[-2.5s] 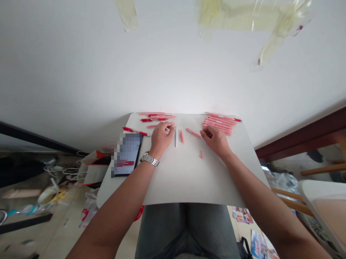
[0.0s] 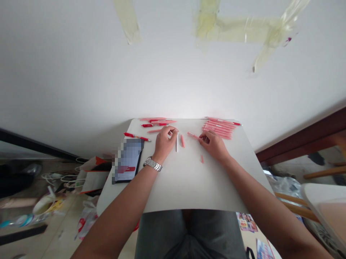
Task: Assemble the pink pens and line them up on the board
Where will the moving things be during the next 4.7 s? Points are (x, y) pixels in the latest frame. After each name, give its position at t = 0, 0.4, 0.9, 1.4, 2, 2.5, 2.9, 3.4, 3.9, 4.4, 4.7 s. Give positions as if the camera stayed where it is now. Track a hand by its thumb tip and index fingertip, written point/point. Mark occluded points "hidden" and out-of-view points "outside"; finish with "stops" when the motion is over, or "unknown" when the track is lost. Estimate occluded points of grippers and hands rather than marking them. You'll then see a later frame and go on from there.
left hand: (176, 131)/(177, 133) (180, 134)/(182, 136) (189, 141)/(189, 140) (190, 141)/(189, 142) (181, 132)/(182, 132) (180, 131)/(181, 131) (181, 132)/(183, 132) (183, 133)/(185, 131) (183, 133)/(184, 130) (186, 134)/(186, 130) (188, 135)/(188, 132)

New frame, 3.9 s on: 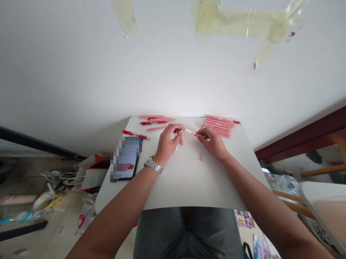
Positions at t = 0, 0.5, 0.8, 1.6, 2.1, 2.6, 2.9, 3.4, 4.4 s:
pink pen barrel: (191, 132) (191, 132) (190, 133) (177, 126) (177, 125) (177, 125) (177, 126) (179, 126) (186, 137)
small pink pen tip piece: (201, 157) (201, 157) (201, 157) (201, 157) (200, 157) (200, 157) (200, 156) (199, 151) (197, 140)
left hand: (182, 131)/(184, 128) (185, 132)/(185, 128) (187, 133)/(187, 130) (181, 129)/(182, 122) (180, 129)/(182, 121) (181, 129)/(182, 122) (181, 129)/(183, 122) (181, 129)/(184, 122) (190, 138)/(192, 135)
right hand: (197, 135)/(197, 135) (196, 135)/(197, 136) (195, 138)/(195, 137) (196, 143)/(201, 145) (200, 156)/(206, 156) (203, 159)/(204, 157) (204, 159)/(204, 158) (201, 151)/(202, 151) (200, 141)/(201, 140)

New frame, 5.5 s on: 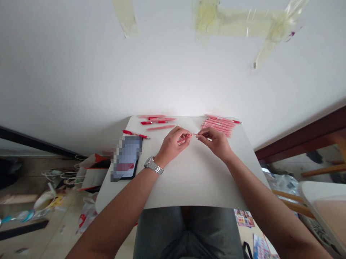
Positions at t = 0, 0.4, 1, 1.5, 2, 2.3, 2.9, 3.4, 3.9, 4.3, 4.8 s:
pink pen barrel: (187, 136) (187, 136) (188, 138) (188, 139) (188, 139) (189, 139) (194, 136) (200, 133) (199, 134) (201, 132) (199, 134)
left hand: (190, 138)/(190, 137) (190, 138)/(192, 136) (192, 140)/(192, 137) (192, 140)/(193, 138) (192, 140)/(192, 137) (193, 140)/(192, 138) (190, 136)/(190, 135) (188, 135)/(190, 135) (183, 130)/(184, 132) (180, 129)/(182, 130) (178, 128)/(180, 130)
right hand: (197, 137)/(199, 136) (199, 135)/(202, 136) (197, 137)/(200, 137) (196, 139)/(197, 136) (196, 139)/(195, 137) (195, 139)/(194, 136) (201, 134)/(201, 133) (202, 131)/(205, 129) (198, 135)/(199, 132) (201, 131)/(201, 130) (198, 134)/(198, 134)

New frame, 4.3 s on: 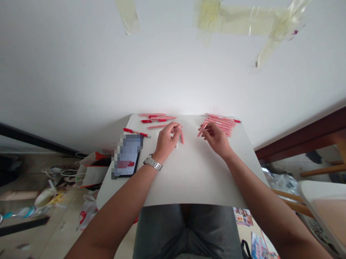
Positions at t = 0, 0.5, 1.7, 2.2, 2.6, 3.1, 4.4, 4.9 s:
pink pen barrel: (202, 131) (199, 132) (201, 131) (200, 132) (199, 133) (198, 132) (193, 136) (192, 138)
white pen refill: (177, 145) (177, 145) (176, 133) (177, 126) (176, 122) (175, 123) (183, 128) (184, 129)
left hand: (180, 127)/(182, 129) (178, 127)/(180, 128) (172, 133)/(173, 134) (175, 127)/(176, 126) (175, 124)/(177, 120) (173, 121)/(172, 122) (185, 128)/(182, 129) (185, 128)/(186, 128)
right hand: (202, 130)/(201, 129) (198, 133)/(198, 132) (200, 131)/(201, 130) (200, 132)/(200, 131) (198, 133)/(198, 133) (199, 134)/(197, 133) (195, 139)/(191, 137) (194, 140)/(189, 141)

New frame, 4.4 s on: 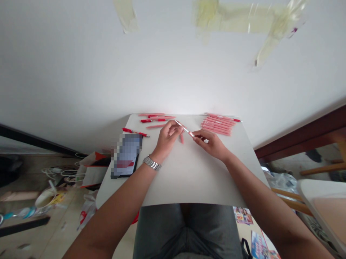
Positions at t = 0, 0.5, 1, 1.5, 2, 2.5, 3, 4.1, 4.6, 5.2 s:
pink pen barrel: (193, 136) (192, 138) (192, 145) (195, 148) (202, 133) (204, 132) (204, 130) (203, 132) (199, 133) (199, 132)
white pen refill: (183, 127) (184, 129) (185, 129) (189, 131) (204, 122) (210, 119) (216, 116) (211, 119) (210, 118) (209, 123)
left hand: (184, 128)/(181, 128) (185, 127)/(185, 128) (188, 130)/(189, 128) (190, 133)/(192, 130) (185, 128)/(188, 130) (185, 128)/(188, 130) (185, 128)/(188, 130) (185, 128)/(189, 130) (195, 139)/(196, 137) (194, 138)/(195, 138)
right hand: (194, 139)/(190, 136) (193, 140)/(189, 141) (192, 144)/(188, 141) (193, 140)/(190, 144) (202, 129)/(201, 128) (205, 127)/(204, 125) (209, 124)/(208, 122) (206, 126)/(203, 126) (204, 126)/(199, 127) (208, 123)/(202, 127)

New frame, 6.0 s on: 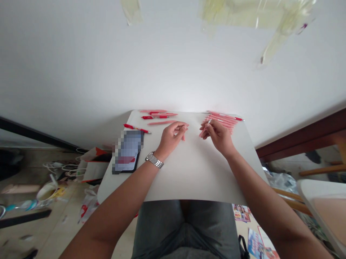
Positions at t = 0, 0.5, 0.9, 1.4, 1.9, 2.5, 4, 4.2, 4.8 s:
white pen refill: (210, 122) (216, 119) (213, 119) (212, 120) stops
left hand: (188, 126)/(189, 127) (192, 131)/(193, 130) (199, 138)/(199, 138) (199, 139)/(199, 140) (199, 139)/(200, 140) (198, 137)/(198, 135) (199, 137)/(199, 138) stops
right hand: (208, 125)/(203, 127) (217, 118)/(211, 122) (210, 122)/(204, 124) (209, 122)/(203, 126) (209, 122)/(203, 127) (208, 126)/(202, 129) (210, 123)/(202, 127) stops

